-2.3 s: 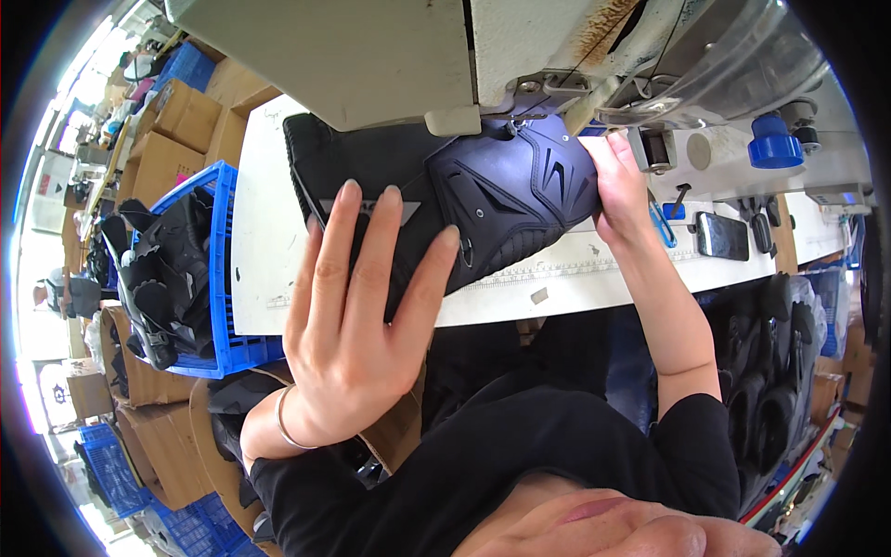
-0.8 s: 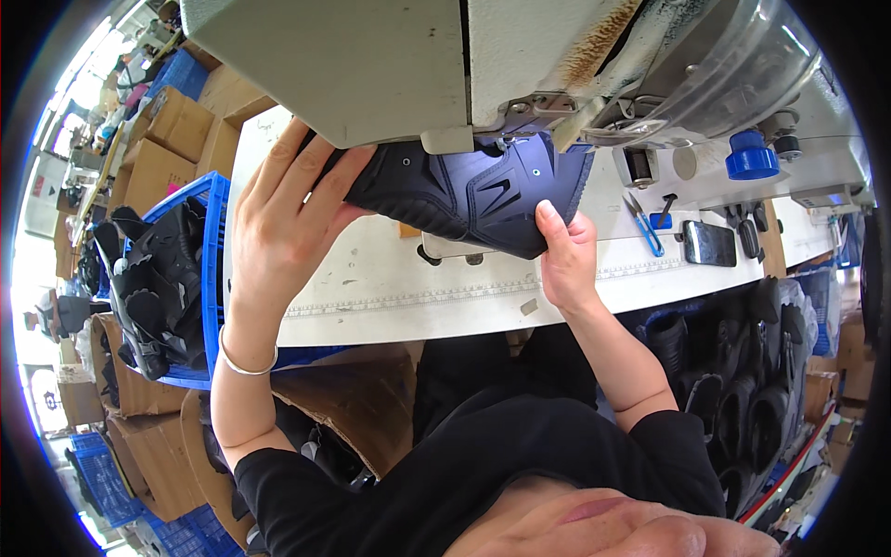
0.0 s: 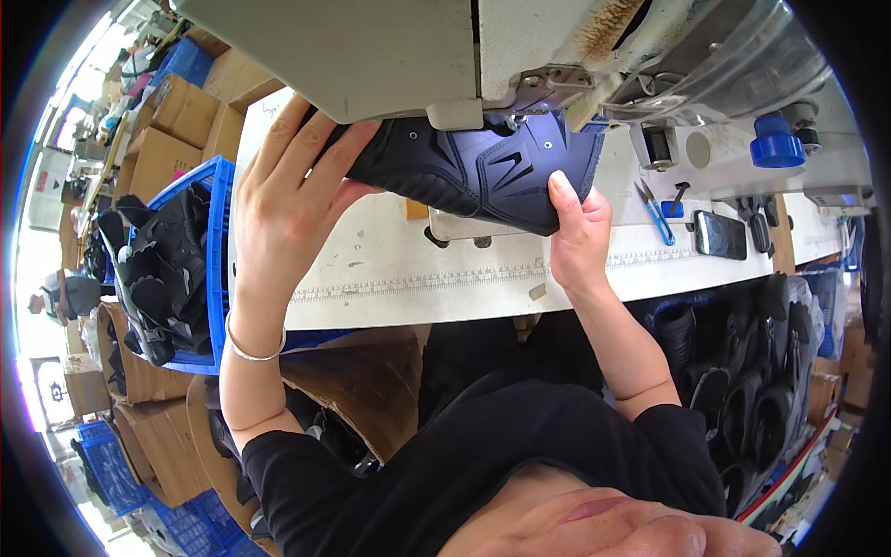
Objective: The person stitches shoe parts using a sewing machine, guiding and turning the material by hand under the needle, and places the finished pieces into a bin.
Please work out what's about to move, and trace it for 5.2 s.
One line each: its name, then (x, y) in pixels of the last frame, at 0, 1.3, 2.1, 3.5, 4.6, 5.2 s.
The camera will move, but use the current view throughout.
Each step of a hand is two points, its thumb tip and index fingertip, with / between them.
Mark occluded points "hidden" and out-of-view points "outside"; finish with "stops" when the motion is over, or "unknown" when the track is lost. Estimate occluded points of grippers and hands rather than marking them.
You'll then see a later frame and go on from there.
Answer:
black boot upper with straps: (445, 167) (448, 165) (375, 229) (407, 223) (405, 152) (395, 135)
left hand: (361, 190)/(368, 125) (371, 193)/(380, 126) (325, 271)/(330, 260) (369, 291)/(369, 269) (360, 187)/(357, 141) (357, 162)/(342, 117)
right hand: (557, 183)/(538, 176) (573, 175)/(556, 165) (821, 226)/(812, 194) (516, 246)/(505, 229) (503, 190)/(504, 178) (516, 217)/(517, 181)

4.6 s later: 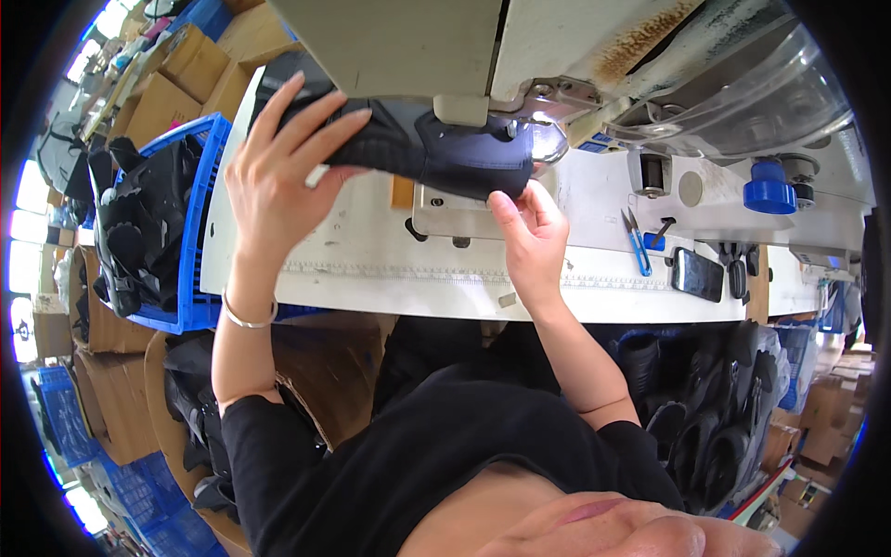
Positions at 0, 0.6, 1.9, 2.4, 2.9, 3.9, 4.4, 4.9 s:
black boot upper with straps: (404, 139) (398, 121) (383, 336) (421, 211) (398, 188) (402, 187) (407, 172) (427, 156)
left hand: (353, 166)/(359, 120) (354, 140)/(349, 93) (455, 175)/(424, 210) (328, 213)/(373, 134) (305, 226)/(355, 191) (286, 224)/(356, 183) (299, 187)/(355, 140) (316, 145)/(366, 108)
right hand: (492, 193)/(495, 182) (500, 222)/(507, 188) (490, 310)/(500, 300) (540, 225)/(542, 226) (508, 243)/(512, 248) (493, 298)/(485, 287) (492, 259)/(481, 255) (495, 213)/(482, 213)

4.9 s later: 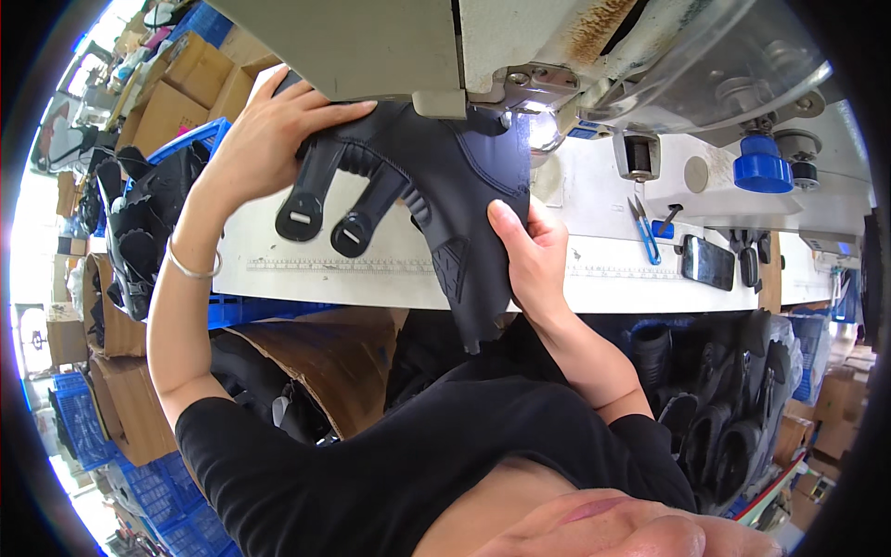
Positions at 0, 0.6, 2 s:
black boot upper with straps: (425, 150) (451, 153) (313, 464)
left hand: (316, 146)/(362, 107) (332, 107)/(352, 92) (319, 511)/(294, 516)
right hand: (494, 205)/(482, 205) (506, 169)/(488, 160) (591, 100)/(565, 87)

